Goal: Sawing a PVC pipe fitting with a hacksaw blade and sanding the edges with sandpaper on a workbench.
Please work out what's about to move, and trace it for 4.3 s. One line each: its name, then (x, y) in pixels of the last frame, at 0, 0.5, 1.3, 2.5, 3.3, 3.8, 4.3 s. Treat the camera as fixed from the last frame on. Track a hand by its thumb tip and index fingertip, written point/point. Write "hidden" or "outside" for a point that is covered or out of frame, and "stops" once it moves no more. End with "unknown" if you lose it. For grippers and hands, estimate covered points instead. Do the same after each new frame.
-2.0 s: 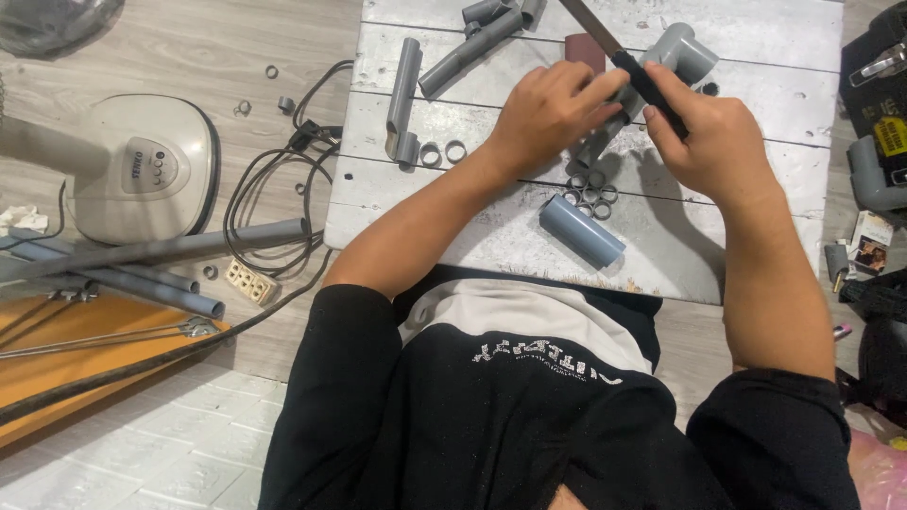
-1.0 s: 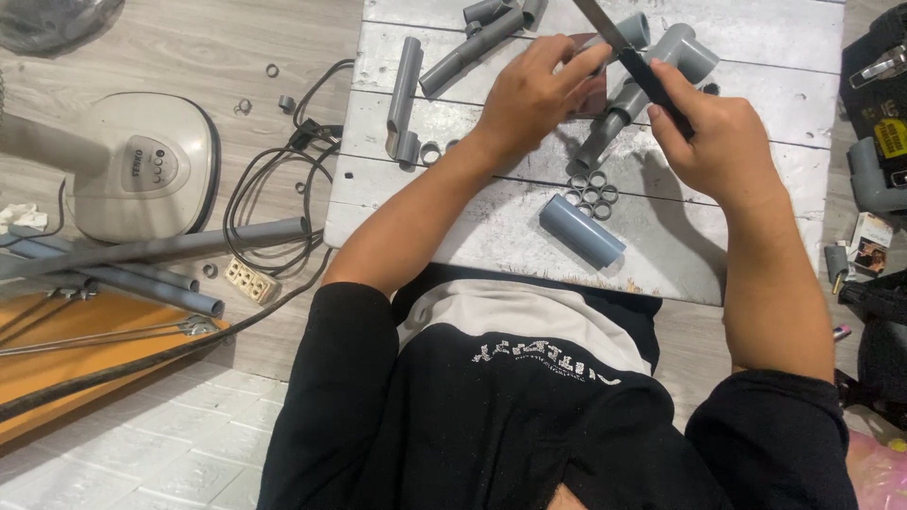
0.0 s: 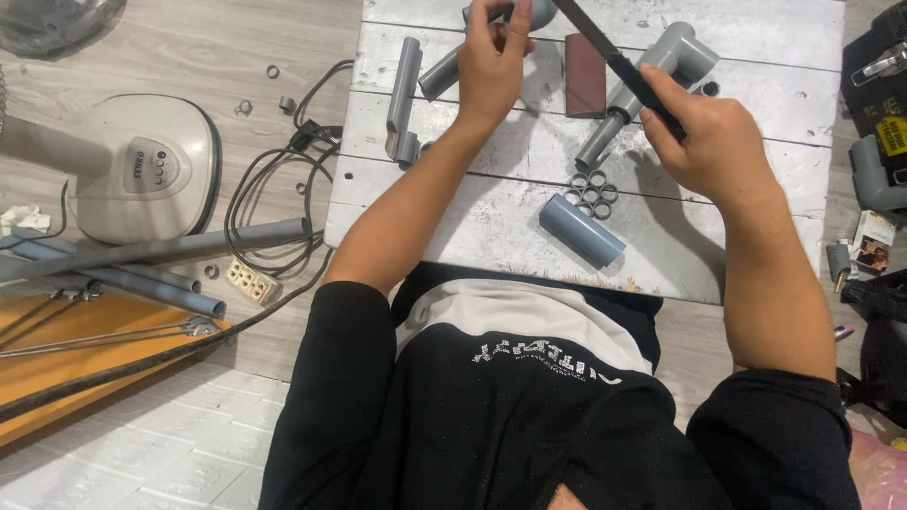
gray PVC elbow fitting with short pipe: (530, 13) (626, 46) (536, 15) (597, 22) (542, 20) (570, 23) (540, 14)
left hand: (526, 9)/(518, 9) (606, 86)/(603, 64) (537, 12)/(526, 17) (584, 59)/(575, 30) (528, 14)/(531, 6) (570, 44)/(563, 19) (549, 22)/(537, 6)

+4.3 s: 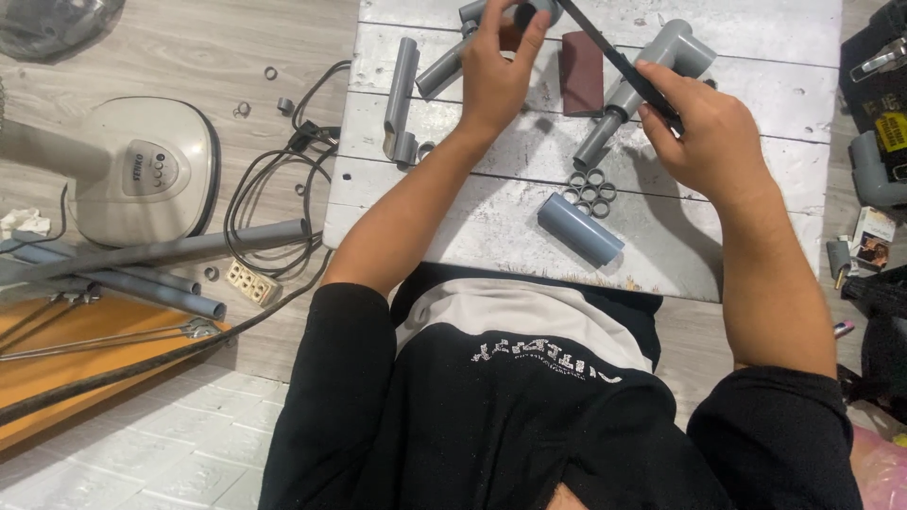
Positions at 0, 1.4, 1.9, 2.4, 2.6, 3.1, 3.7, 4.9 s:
hacksaw blade with black handle: (594, 34) (595, 33) (596, 28) (579, 34) (573, 41) (560, 58) (557, 57) (589, 30)
gray PVC elbow fitting with short pipe: (536, 13) (568, 22) (576, 21) (576, 16) (572, 17) (561, 35) (584, 46) (553, 22)
left hand: (545, 21)/(533, 4) (569, 46)/(560, 27) (572, 52)/(563, 30) (569, 57)/(551, 20) (571, 64)/(574, 50) (574, 78)/(562, 50) (592, 98)/(583, 41) (546, 29)/(546, 18)
right hand: (647, 111)/(641, 66) (649, 111)/(643, 67) (649, 105)/(645, 66) (647, 102)/(651, 66) (644, 105)/(648, 72) (639, 107)/(642, 81) (635, 108)/(638, 81) (663, 89)/(664, 68)

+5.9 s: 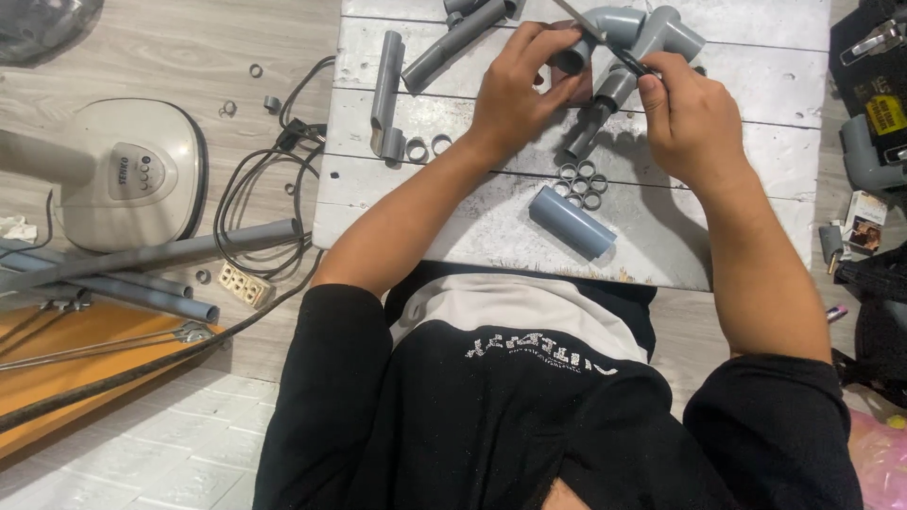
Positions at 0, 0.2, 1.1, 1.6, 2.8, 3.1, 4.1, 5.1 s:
gray PVC elbow fitting with short pipe: (598, 31) (580, 14) (509, 5) (583, 14) (575, 7) (553, 12) (526, 4) (580, 18)
left hand: (578, 74)/(575, 38) (566, 61)/(558, 24) (515, 10)/(515, 3) (565, 55)/(547, 36) (557, 43)/(556, 12) (559, 42)/(547, 24) (527, 8)/outside (566, 62)/(548, 33)
right hand: (650, 80)/(647, 68) (658, 76)/(650, 69) (651, 81)/(643, 72) (654, 77)/(648, 68) (650, 80)/(649, 65) (640, 89)/(633, 61) (640, 89)/(639, 64) (627, 94)/(646, 91)

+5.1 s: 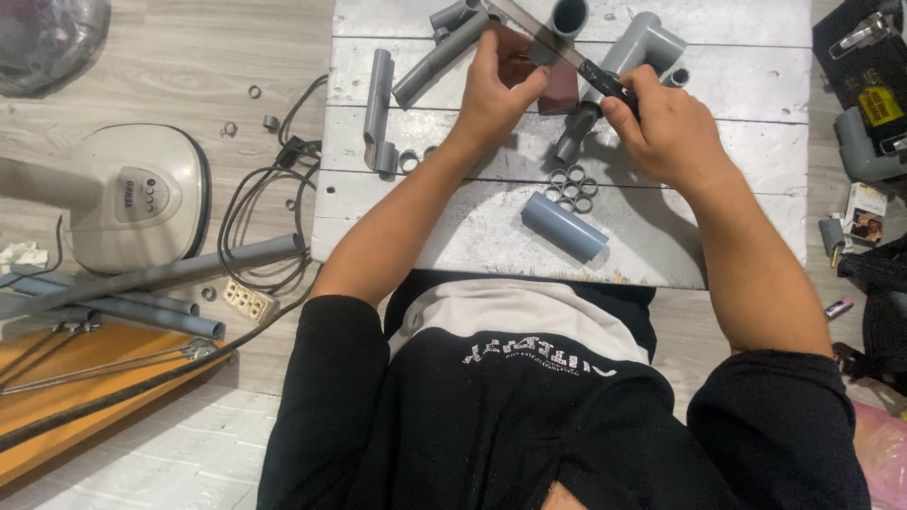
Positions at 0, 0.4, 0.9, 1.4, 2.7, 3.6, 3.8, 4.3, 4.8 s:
hacksaw blade with black handle: (554, 44) (546, 50) (546, 49) (575, 34) (530, 58) (533, 61) (554, 52) (555, 52) (540, 51)
gray PVC elbow fitting with short pipe: (558, 28) (570, 48) (565, 38) (514, 11) (560, 54) (565, 51) (528, 20) (532, 21) (560, 46)
left hand: (547, 71)/(529, 43) (565, 87)/(564, 70) (557, 77)/(563, 51) (500, 32)/(522, 27) (574, 105)/(566, 46) (566, 95)/(570, 70) (541, 73)/(517, 96) (542, 71)/(517, 87) (562, 88)/(559, 49)
right hand: (609, 99)/(629, 95) (607, 101)/(626, 93) (616, 96)/(629, 84) (649, 72)/(640, 68) (605, 103)/(618, 97) (611, 94)/(639, 97) (629, 88)/(654, 87) (625, 89)/(653, 92) (599, 98)/(626, 103)

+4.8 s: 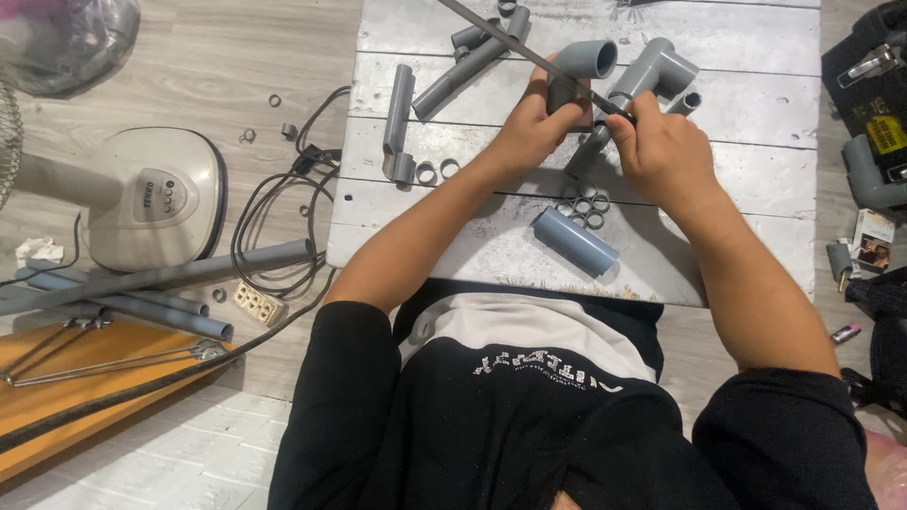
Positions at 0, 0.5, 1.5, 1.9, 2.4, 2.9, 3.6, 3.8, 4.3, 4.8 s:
hacksaw blade with black handle: (557, 72) (568, 72) (542, 82) (542, 89) (568, 74) (571, 80) (571, 83) (561, 84) (569, 76) (561, 71)
gray PVC elbow fitting with short pipe: (578, 68) (536, 36) (595, 91) (596, 95) (542, 40) (538, 44) (540, 46) (561, 66) (549, 51) (546, 44)
left hand: (579, 108)/(576, 71) (549, 80)/(533, 34) (595, 125)/(596, 76) (593, 130)/(599, 85) (554, 87)/(548, 74) (550, 87)/(527, 105) (551, 92)/(540, 84) (570, 105)/(567, 67) (562, 89)/(558, 55) (559, 93)/(548, 47)
right hand: (613, 118)/(638, 123) (638, 109)/(664, 113) (611, 127)/(633, 130) (610, 127)/(635, 132) (634, 112)/(659, 118) (633, 115)/(661, 119) (632, 117)/(653, 122) (627, 119)/(651, 128) (640, 107)/(661, 124) (625, 114)/(652, 121)

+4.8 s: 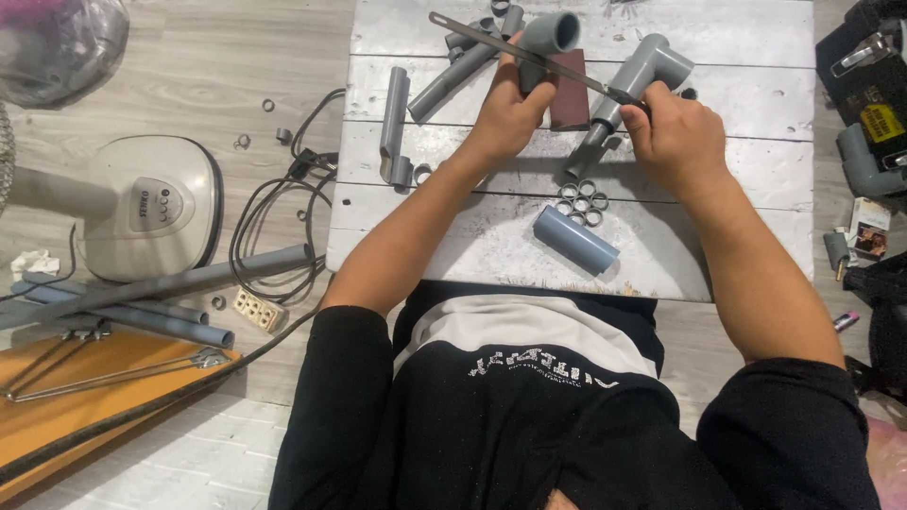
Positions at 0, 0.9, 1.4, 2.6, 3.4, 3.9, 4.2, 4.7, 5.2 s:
hacksaw blade with black handle: (558, 68) (561, 68) (554, 75) (568, 66) (539, 80) (537, 78) (569, 62) (575, 83) (555, 69)
gray PVC elbow fitting with short pipe: (543, 42) (544, 41) (563, 64) (541, 40) (589, 81) (586, 82) (541, 50) (528, 32) (547, 52)
left hand: (557, 91)/(545, 45) (554, 81)/(536, 35) (569, 105)/(566, 93) (562, 92)/(554, 79) (589, 117)/(590, 74) (587, 115)/(589, 79) (552, 88)/(541, 56) (552, 91)/(532, 52) (562, 112)/(549, 43)
right hand: (624, 110)/(650, 116) (632, 103)/(658, 113) (623, 108)/(647, 118) (631, 98)/(653, 113) (609, 115)/(632, 118) (609, 116)/(633, 118) (627, 104)/(653, 114) (652, 123)/(649, 127) (622, 103)/(650, 117)

